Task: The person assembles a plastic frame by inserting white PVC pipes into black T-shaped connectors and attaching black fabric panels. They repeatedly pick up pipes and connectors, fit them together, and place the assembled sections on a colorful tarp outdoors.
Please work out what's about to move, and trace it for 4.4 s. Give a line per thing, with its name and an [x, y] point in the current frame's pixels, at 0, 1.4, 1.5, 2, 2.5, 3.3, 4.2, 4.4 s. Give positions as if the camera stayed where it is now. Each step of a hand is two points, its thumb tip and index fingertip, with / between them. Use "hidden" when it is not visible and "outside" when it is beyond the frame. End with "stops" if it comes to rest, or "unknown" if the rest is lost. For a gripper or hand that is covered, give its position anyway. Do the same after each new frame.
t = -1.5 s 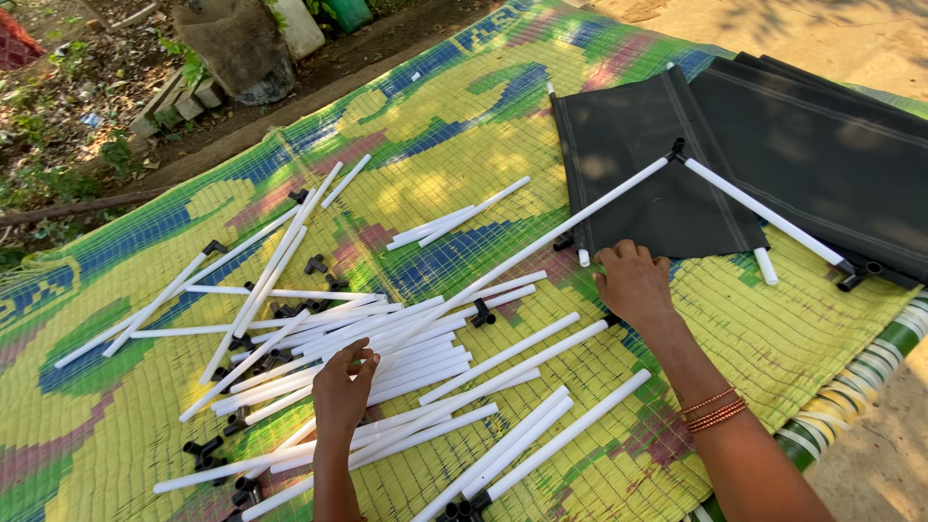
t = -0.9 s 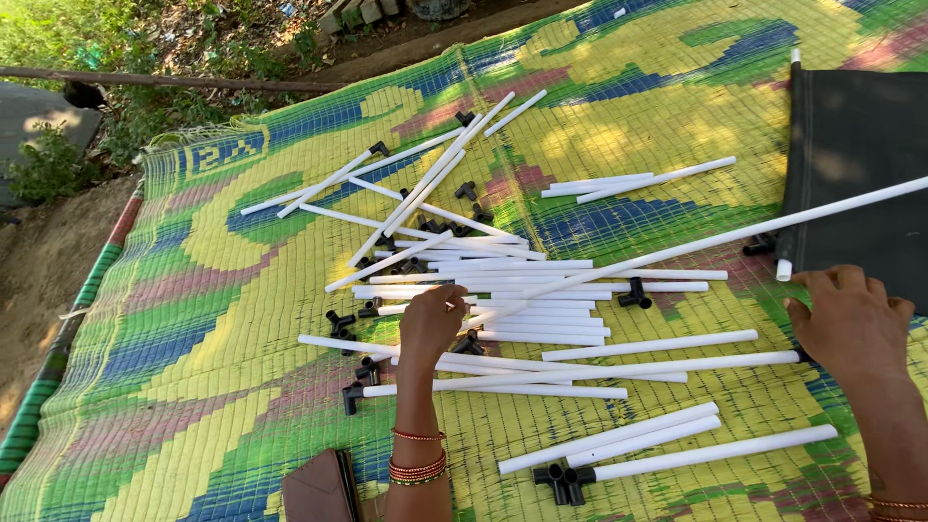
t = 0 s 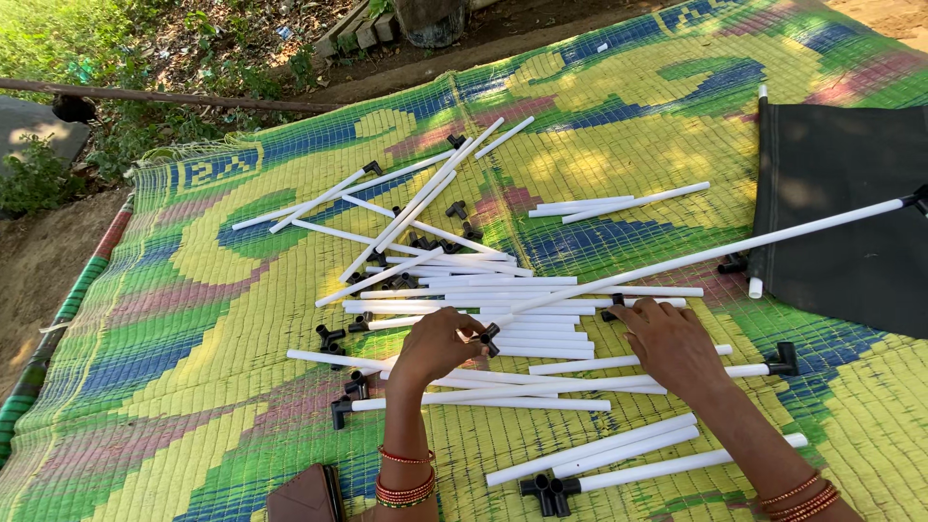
black multi-way pipe connector: [615, 306] [599, 339] [595, 341] [590, 340] [586, 345] [581, 345] [478, 301] [474, 305]
black multi-way pipe connector: [486, 338] [582, 425] stops
left hand: [485, 352]/[482, 334] [593, 352]/[596, 321] [591, 354]/[593, 327] [578, 344]/[587, 334] [574, 334]/[592, 333] [569, 323]/[576, 328] [472, 296]/[475, 291] [464, 299]/[470, 292]
right hand: [632, 338]/[622, 308] [623, 338]/[610, 334] [619, 344]/[606, 337] [622, 344]/[608, 327] [612, 352]/[602, 335] [597, 370]/[599, 357] [541, 317]/[541, 303] [526, 328]/[518, 309]

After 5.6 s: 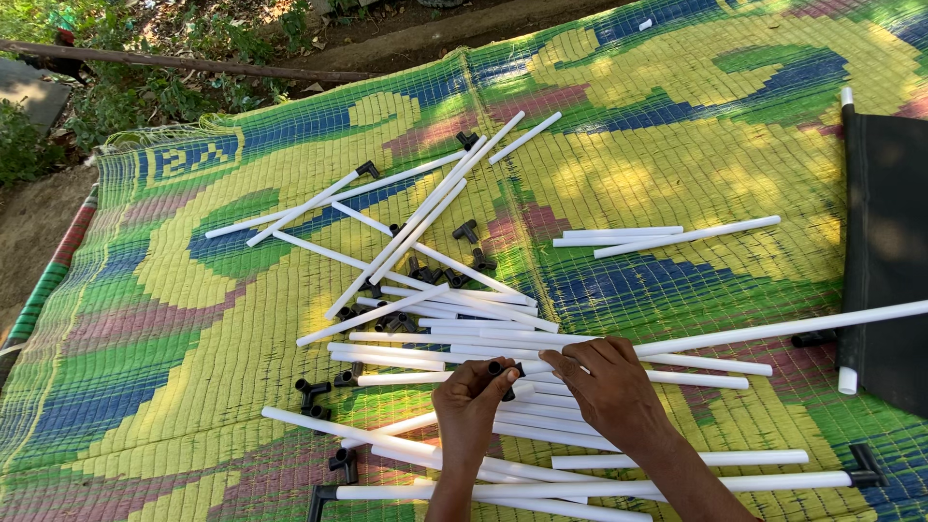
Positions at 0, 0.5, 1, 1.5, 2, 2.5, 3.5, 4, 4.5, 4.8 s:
long white pipe with black corner joint and side pipe: [768, 331] [772, 343] [759, 343] [737, 346] [732, 353] [731, 363] [735, 370] [741, 372] [737, 387] [735, 395]
black multi-way pipe connector: [505, 376] [502, 381] [487, 408] [484, 422] [485, 426] [489, 437] [488, 417] [472, 385] stops
left hand: [511, 371]/[506, 365] [510, 374]/[506, 374] [477, 363]/[491, 384] [468, 371]/[473, 411] [473, 382]/[479, 417] [493, 403]/[493, 423] [496, 376]/[504, 370] [494, 368]/[504, 340] [488, 361]/[483, 397] [492, 362]/[487, 398]
right hand: [564, 376]/[542, 353] [553, 384]/[540, 361] [531, 410]/[519, 380] [529, 417]/[532, 395] [527, 423]/[529, 399] [525, 439]/[530, 416] [524, 423]/[529, 397] [542, 405]/[558, 379] stops

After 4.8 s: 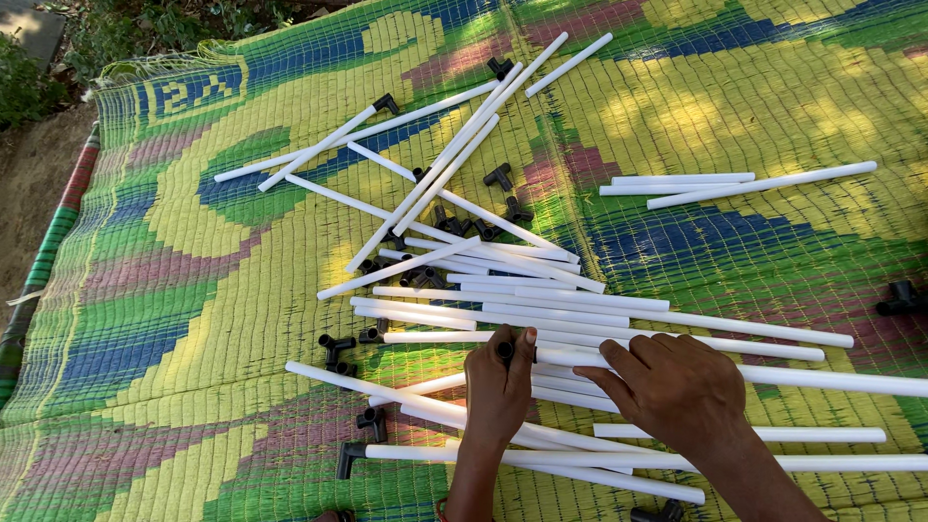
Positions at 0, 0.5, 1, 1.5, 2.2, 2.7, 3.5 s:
long white pipe with black corner joint and side pipe: [826, 380] [839, 361] [823, 352] [809, 345] [878, 338] [886, 326] [855, 323]
black multi-way pipe connector: [512, 352] [518, 379] [507, 409] [514, 403] [534, 360] [544, 350] [552, 336]
left hand: [529, 329]/[522, 366] [476, 342]/[526, 314] [465, 320]/[532, 317] [464, 318]/[514, 322] [504, 323]/[518, 324] [512, 331]/[515, 324] [515, 332]/[521, 329]
right hand: [585, 372]/[611, 352] [583, 386]/[606, 368] [572, 407]/[594, 388] [572, 402]/[602, 390] [592, 368]/[618, 347] [600, 356]/[621, 333] [621, 345]/[626, 322]

